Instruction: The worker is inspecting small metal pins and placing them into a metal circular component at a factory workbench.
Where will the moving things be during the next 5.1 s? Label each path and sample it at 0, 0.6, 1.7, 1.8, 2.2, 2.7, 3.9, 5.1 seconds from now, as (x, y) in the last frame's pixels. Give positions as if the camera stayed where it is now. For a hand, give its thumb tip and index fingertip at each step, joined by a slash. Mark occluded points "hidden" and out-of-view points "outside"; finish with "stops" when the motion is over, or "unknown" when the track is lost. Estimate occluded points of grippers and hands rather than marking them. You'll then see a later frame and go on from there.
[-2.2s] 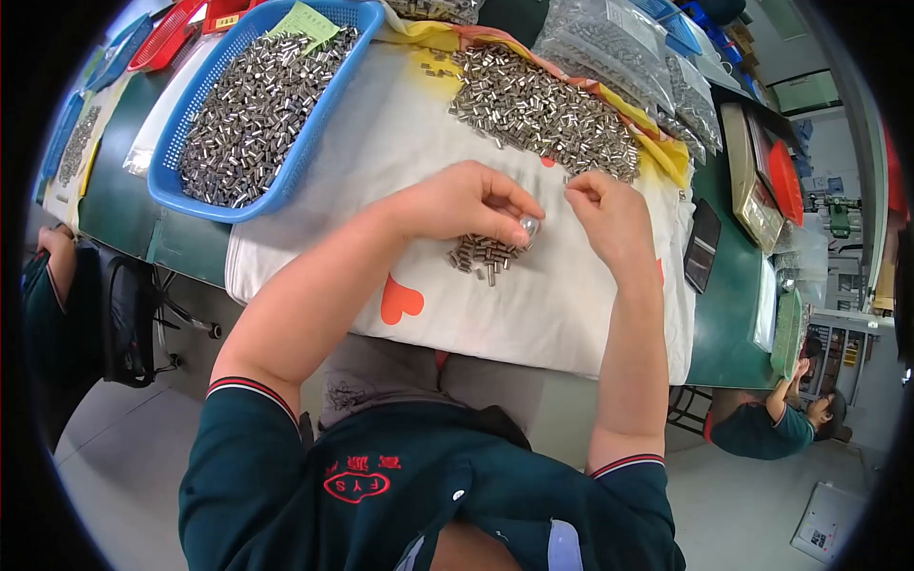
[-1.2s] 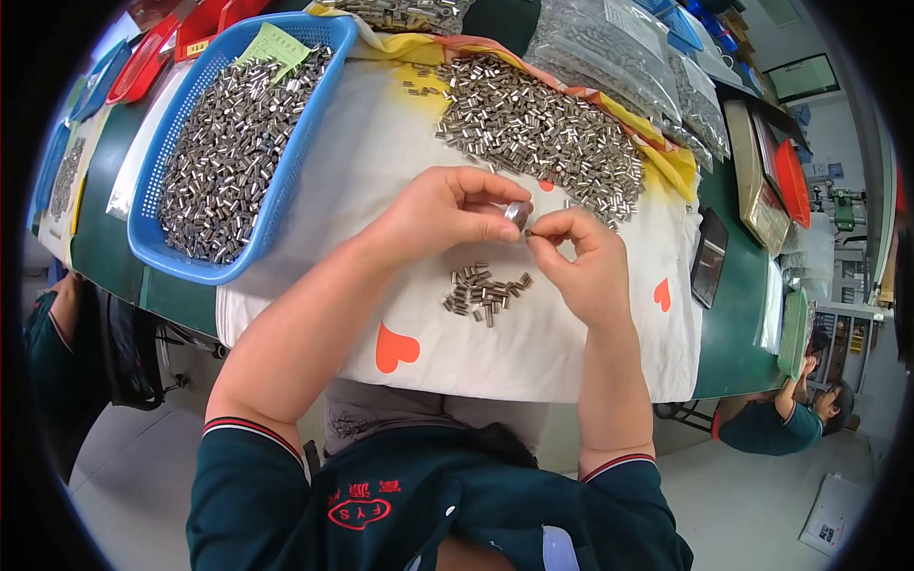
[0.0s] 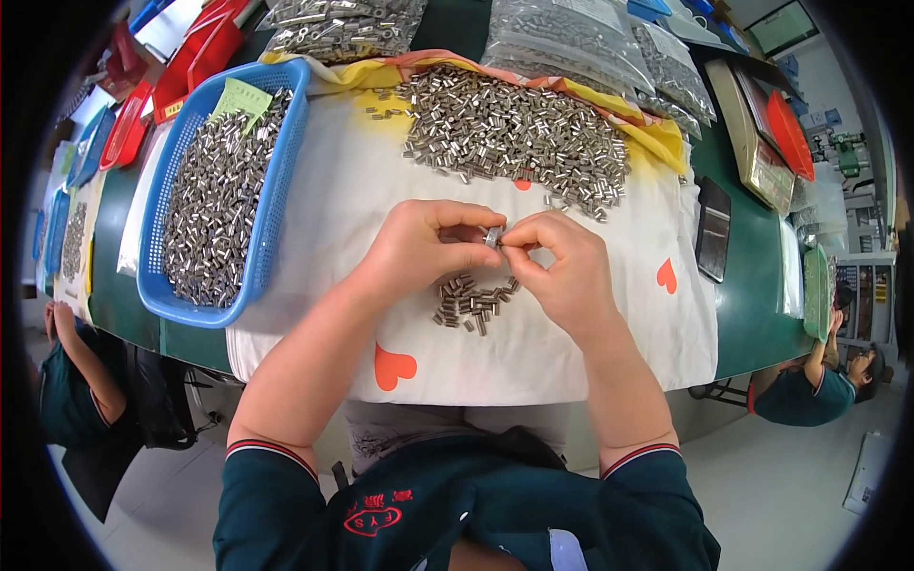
left hand: (493, 261)/(495, 227) (493, 263)/(496, 228) (498, 252)/(504, 220) (497, 253)/(503, 221) (498, 254)/(497, 224) (504, 269)/(511, 240) (500, 256)/(505, 229) (499, 250)/(500, 221)
right hand: (514, 253)/(516, 244) (513, 249)/(515, 239) (523, 247)/(522, 238) (522, 248)/(521, 239) (515, 248)/(520, 242) (555, 201)/(558, 196) (517, 247)/(522, 240) (517, 245)/(520, 241)

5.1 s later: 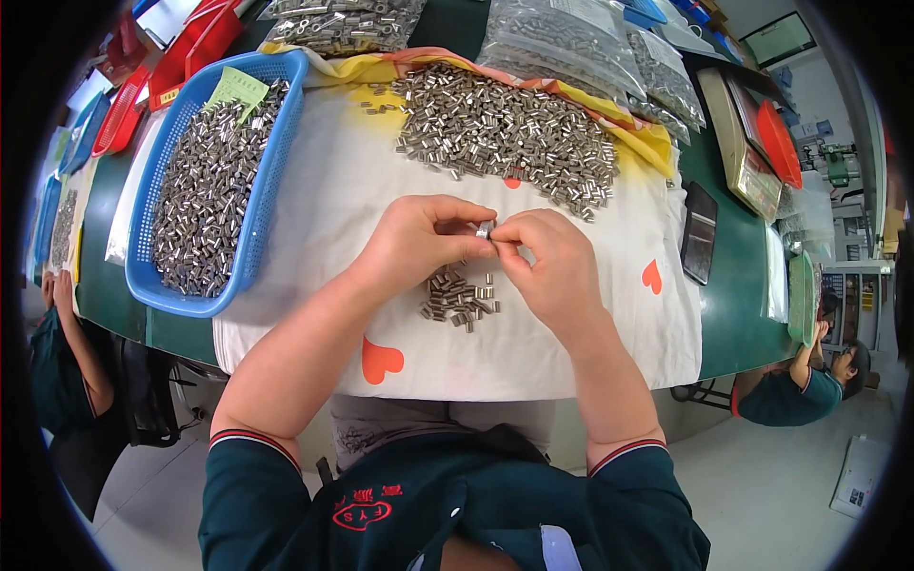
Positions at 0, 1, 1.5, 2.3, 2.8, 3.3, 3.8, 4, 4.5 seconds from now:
round metal ring gauge: (484, 230) (495, 276) (487, 254) (481, 231) (482, 227) (482, 228) (479, 218) (479, 224) (484, 232)
small metal pin: hidden hidden (522, 176) (490, 236) hidden hidden hidden hidden hidden
left hand: (486, 248)/(487, 219) (491, 293)/(498, 260) (487, 273)/(493, 247) (480, 248)/(485, 219) (480, 244)/(489, 217) (479, 241)/(485, 212) (480, 236)/(481, 209) (481, 243)/(483, 215) (481, 248)/(492, 224)
right hand: (503, 243)/(507, 238) (560, 214)/(566, 200) (536, 186)/(535, 182) (499, 242)/(501, 232) (543, 205)/(549, 203) (501, 241)/(501, 231) (497, 232)/(497, 222) (499, 242)/(500, 229) (496, 188)/(498, 178)

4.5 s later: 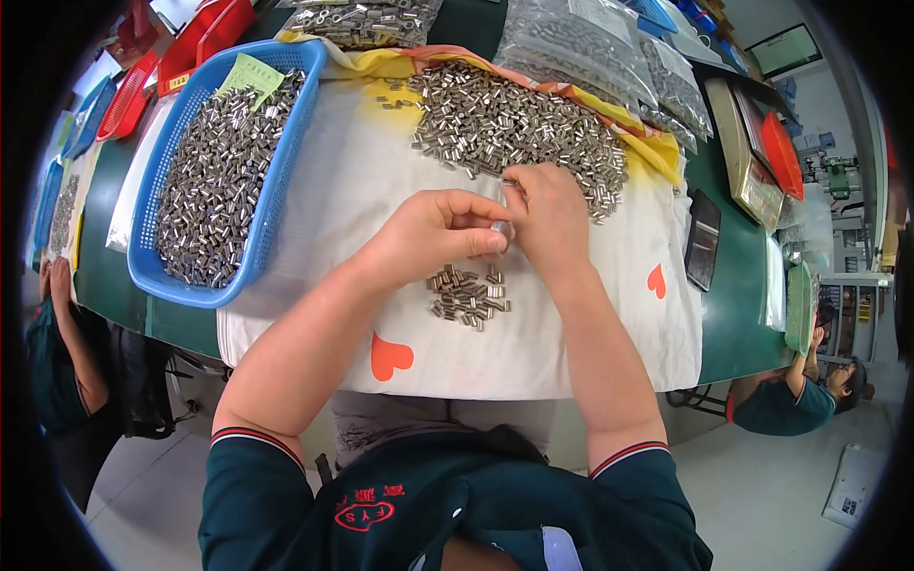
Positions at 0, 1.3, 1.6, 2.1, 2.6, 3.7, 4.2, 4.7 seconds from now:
round metal ring gauge: (501, 231) (490, 209) (489, 208) (490, 210) (499, 241) (491, 224) (497, 236) (492, 214)
left hand: (498, 247)/(509, 223) (488, 227)/(493, 197) (486, 226)/(492, 197) (489, 228)/(493, 199) (499, 260)/(504, 230) (494, 243)/(496, 216) (496, 255)/(503, 227) (489, 230)/(495, 201)
right hand: (512, 188)/(515, 179) (509, 222)/(508, 213) (511, 220)/(509, 215) (511, 226)/(511, 216) (524, 219)/(526, 208) (513, 232)/(513, 222) (526, 199)/(531, 200) (509, 230)/(511, 221)

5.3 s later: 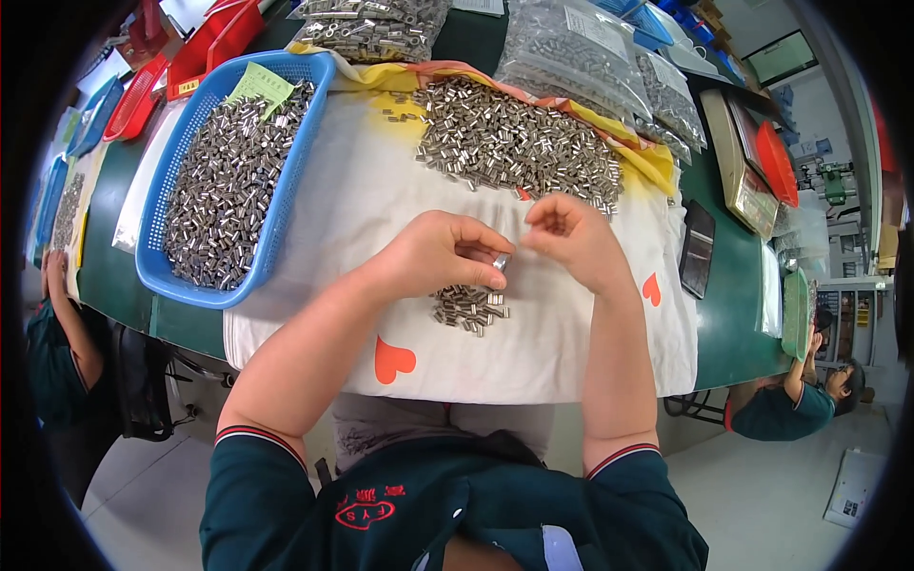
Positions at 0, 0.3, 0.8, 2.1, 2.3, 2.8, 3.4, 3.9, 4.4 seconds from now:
round metal ring gauge: (500, 263) (498, 250) (491, 227) (493, 229) (491, 228) (491, 228) (496, 246) (498, 263) (513, 294)
small metal pin: hidden hidden hidden (514, 221) (499, 232) (498, 234) hidden hidden hidden
left hand: (493, 281)/(505, 251) (494, 268)/(503, 240) (490, 244)/(494, 218) (493, 243)/(498, 217) (489, 245)/(496, 217) (490, 247)/(493, 221) (491, 264)/(502, 234) (497, 281)/(502, 250) (505, 314)/(514, 284)
right hand: (519, 236)/(524, 231) (521, 200)/(527, 197) (510, 239)/(509, 231) (524, 224)/(524, 219) (510, 242)/(510, 233) (510, 243)/(513, 236) (553, 203)/(553, 198) (523, 201)/(528, 199) (527, 202)/(535, 203)

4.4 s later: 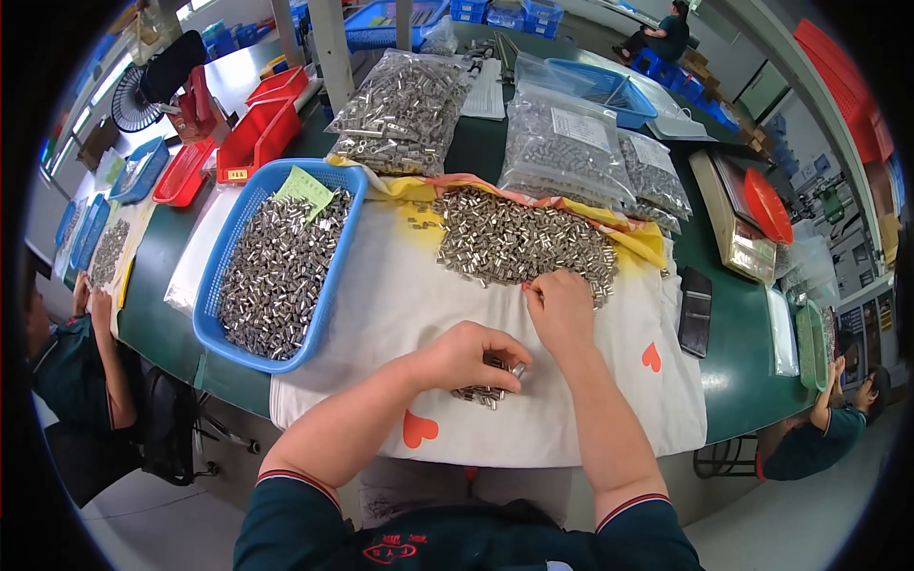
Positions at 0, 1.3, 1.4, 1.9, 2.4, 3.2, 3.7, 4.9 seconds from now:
round metal ring gauge: (518, 371) (502, 330) (500, 335) (496, 318) (500, 316) (506, 333) (502, 318) (507, 345)
left hand: (511, 388)/(519, 363) (500, 342)/(505, 319) (500, 350)/(505, 326) (498, 330)/(505, 307) (497, 332)/(503, 304) (505, 349)/(510, 324) (497, 334)/(505, 305) (506, 363)/(511, 337)
right hand: (529, 291)/(536, 291) (518, 331)/(519, 324) (528, 322)/(529, 315) (550, 294)/(553, 290) (518, 325)/(516, 317) (542, 299)/(545, 291) (525, 315)/(523, 311) (544, 285)/(547, 285)

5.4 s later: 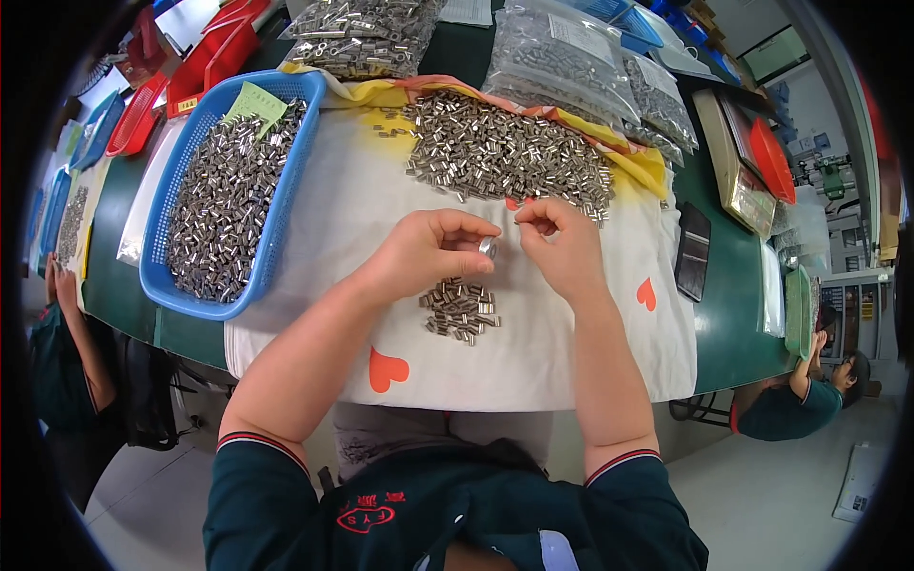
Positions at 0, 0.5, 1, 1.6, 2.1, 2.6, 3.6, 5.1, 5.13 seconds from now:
round metal ring gauge: (488, 248) (482, 239) (493, 275) (487, 240) (484, 238) (496, 280) (481, 236) (495, 283) (496, 283)
small metal pin: (516, 221) (489, 243) hidden hidden hidden hidden hidden hidden hidden
left hand: (486, 267)/(493, 238) (484, 257)/(489, 229) (492, 296)/(501, 266) (486, 258)/(493, 230) (485, 257)/(487, 229) (492, 301)/(501, 272) (483, 253)/(486, 225) (492, 304)/(501, 276) (493, 302)/(501, 274)
right hand: (523, 228)/(522, 222) (495, 249)/(504, 241) (523, 205)/(528, 203) (515, 240)/(512, 233) (502, 253)/(502, 241) (523, 203)/(527, 199) (500, 249)/(502, 239) (473, 200)/(475, 197) (476, 199)/(478, 197)

